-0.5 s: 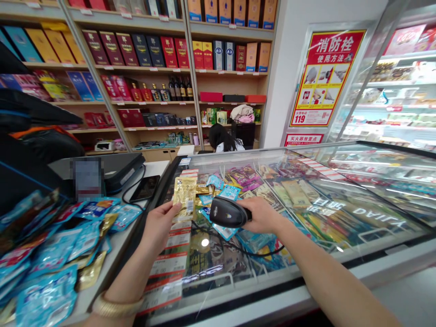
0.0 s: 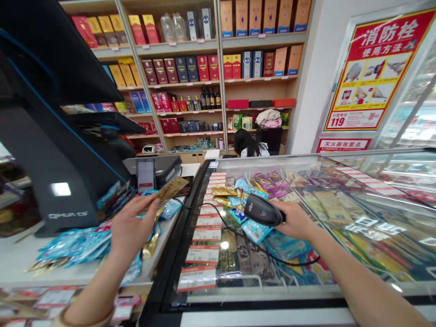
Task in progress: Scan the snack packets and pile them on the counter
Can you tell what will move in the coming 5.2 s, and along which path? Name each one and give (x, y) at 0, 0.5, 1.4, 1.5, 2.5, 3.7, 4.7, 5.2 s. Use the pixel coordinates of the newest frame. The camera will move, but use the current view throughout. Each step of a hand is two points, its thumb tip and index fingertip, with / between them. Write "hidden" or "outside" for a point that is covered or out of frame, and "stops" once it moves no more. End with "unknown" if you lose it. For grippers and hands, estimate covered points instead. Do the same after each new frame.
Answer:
black handheld barcode scanner: (263, 211) (265, 209) (270, 197) (271, 197) (262, 204) (263, 203) (268, 205) (268, 204)
gold snack packet: (169, 191) (107, 185) hidden hidden hidden hidden hidden hidden
gold snack packet: (221, 191) (221, 191) (221, 191) (224, 191) (222, 192) (224, 194) (69, 189) (105, 188)
left hand: (157, 201)/(158, 197) (100, 192)/(99, 188) (219, 188)/(215, 181) (220, 187)/(214, 184) (225, 202)/(215, 198) (226, 205)/(217, 202) (58, 204)/(54, 197) (113, 195)/(99, 187)
right hand: (272, 222)/(265, 216) (272, 220)/(266, 213) (278, 210)/(272, 201) (278, 210)/(272, 201) (272, 217)/(271, 213) (271, 217)/(268, 211) stops

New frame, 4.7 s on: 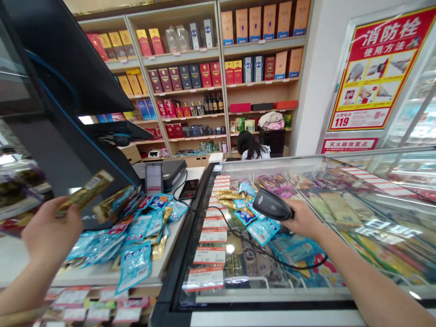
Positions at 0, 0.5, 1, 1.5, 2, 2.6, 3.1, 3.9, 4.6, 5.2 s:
black handheld barcode scanner: (272, 206) (272, 205) (274, 201) (273, 199) (272, 201) (265, 210) (264, 212) (268, 209) (269, 208) (269, 204)
gold snack packet: (85, 193) (117, 191) stops
blue snack packet: (245, 215) (245, 215) (245, 215) (244, 214) (241, 215) (235, 206) (234, 208) (201, 202) (148, 217) (148, 219)
left hand: (76, 207)/(72, 201) (125, 198)/(111, 190) (149, 190)/(141, 181) (246, 217)/(242, 213) (239, 217)/(241, 213) (228, 202)/(228, 198) (229, 203)/(230, 197) (199, 204)/(198, 201) (152, 218)/(152, 220) (218, 229)/(216, 220)
right hand: (279, 217)/(271, 209) (278, 216)/(273, 210) (281, 214)/(274, 205) (280, 212)/(275, 204) (278, 213)/(273, 203) (276, 221)/(272, 215) (277, 224)/(274, 218) (277, 220)/(271, 214) (276, 220)/(272, 213) (276, 216)/(275, 211)

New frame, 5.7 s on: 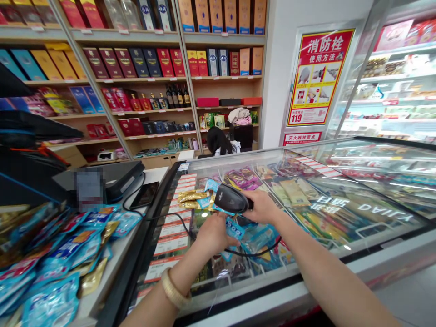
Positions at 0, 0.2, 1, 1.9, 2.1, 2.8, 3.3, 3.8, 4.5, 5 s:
blue snack packet: (234, 231) (227, 225) (197, 198) (184, 199) (131, 223) (117, 251) stops
gold snack packet: (191, 196) (191, 196) (191, 196) (191, 196) (191, 196) (191, 196) (191, 196) (197, 195) (175, 197) (183, 200)
right hand: (241, 210)/(236, 204) (241, 210)/(235, 202) (240, 214)/(236, 207) (240, 213)/(235, 205) (241, 213)/(237, 207) (240, 213)/(235, 206) (241, 210)/(235, 201) (241, 210)/(236, 203) (236, 213)/(234, 208) (234, 216)/(233, 211)

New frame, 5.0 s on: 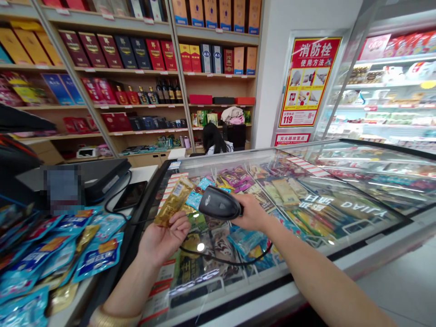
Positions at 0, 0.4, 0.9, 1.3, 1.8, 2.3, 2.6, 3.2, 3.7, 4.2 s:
black handheld barcode scanner: (219, 204) (222, 201) (222, 201) (228, 196) (228, 197) (228, 195) (229, 193) (227, 193) (227, 195) (223, 200)
gold snack packet: (174, 202) (176, 202) (175, 203) (120, 209) (91, 235) (106, 243) stops
gold snack packet: (182, 209) (182, 209) (182, 209) (182, 209) (182, 209) (182, 209) (182, 209) (178, 214) (170, 198) (179, 200)
left hand: (178, 217)/(165, 219) (180, 217)/(167, 220) (179, 217)/(166, 220) (111, 213)/(115, 198) (80, 234)/(88, 223) (111, 232)/(112, 224) (174, 208)/(173, 199) (179, 217)/(172, 196) (170, 207)/(164, 209) (177, 207)/(171, 210)
right hand: (227, 217)/(226, 212) (226, 216)/(224, 208) (227, 215)/(225, 207) (234, 210)/(229, 202) (234, 211)/(227, 200) (236, 209)/(230, 200) (236, 208)/(230, 199) (236, 207)/(230, 199) (236, 208)/(228, 200) (228, 214)/(227, 206)

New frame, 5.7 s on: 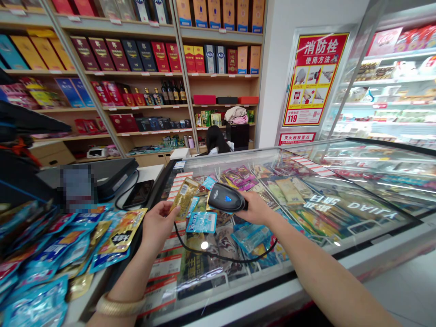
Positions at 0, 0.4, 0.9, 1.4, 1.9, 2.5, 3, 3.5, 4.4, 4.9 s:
black handheld barcode scanner: (227, 198) (230, 197) (232, 195) (232, 193) (230, 194) (228, 198) (219, 197) (214, 199) (239, 184) (236, 186)
gold snack packet: (185, 197) (170, 196) (114, 225) (112, 226) (112, 226) (112, 226) (112, 226) (112, 226) hidden hidden
blue and red snack packet: (198, 205) (198, 205) (198, 205) (198, 205) (186, 204) (177, 194) (179, 194) (178, 194) (121, 198) (124, 217)
left hand: (182, 205)/(176, 209) (162, 203)/(160, 204) (112, 227)/(119, 230) (155, 204)/(151, 199) (188, 209)/(179, 203) (183, 198)/(177, 196) (187, 199)/(181, 198) (185, 199)/(179, 199) (127, 206)/(131, 199) (134, 215)/(126, 210)
right hand: (233, 213)/(228, 203) (236, 210)/(229, 201) (237, 209)/(232, 200) (238, 207)/(232, 198) (236, 208)/(231, 199) (234, 210)/(228, 199) (224, 212)/(221, 204) (221, 214)/(216, 207) (245, 197)/(242, 190) (243, 199)/(239, 191)

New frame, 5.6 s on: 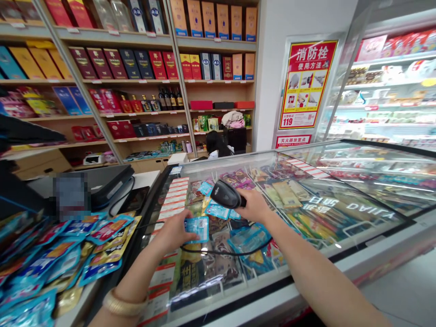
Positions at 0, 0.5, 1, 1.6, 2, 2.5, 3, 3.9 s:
black handheld barcode scanner: (228, 195) (225, 198) (215, 214) (215, 214) (216, 213) (229, 194) (232, 189) (234, 185)
light blue snack packet: (197, 229) (177, 211) (172, 208) (173, 208) (172, 208) (114, 205) hidden hidden
left hand: (195, 237)/(192, 223) (184, 211)/(180, 207) (182, 210)/(174, 209) (182, 211)/(175, 211) (181, 211)/(174, 209) (111, 215)/(123, 207) unknown
right hand: (235, 206)/(232, 200) (233, 211)/(227, 203) (225, 227)/(222, 221) (225, 227)/(220, 221) (225, 225)/(221, 219) (235, 206)/(232, 199) (238, 202)/(236, 196) (238, 197)/(238, 191)

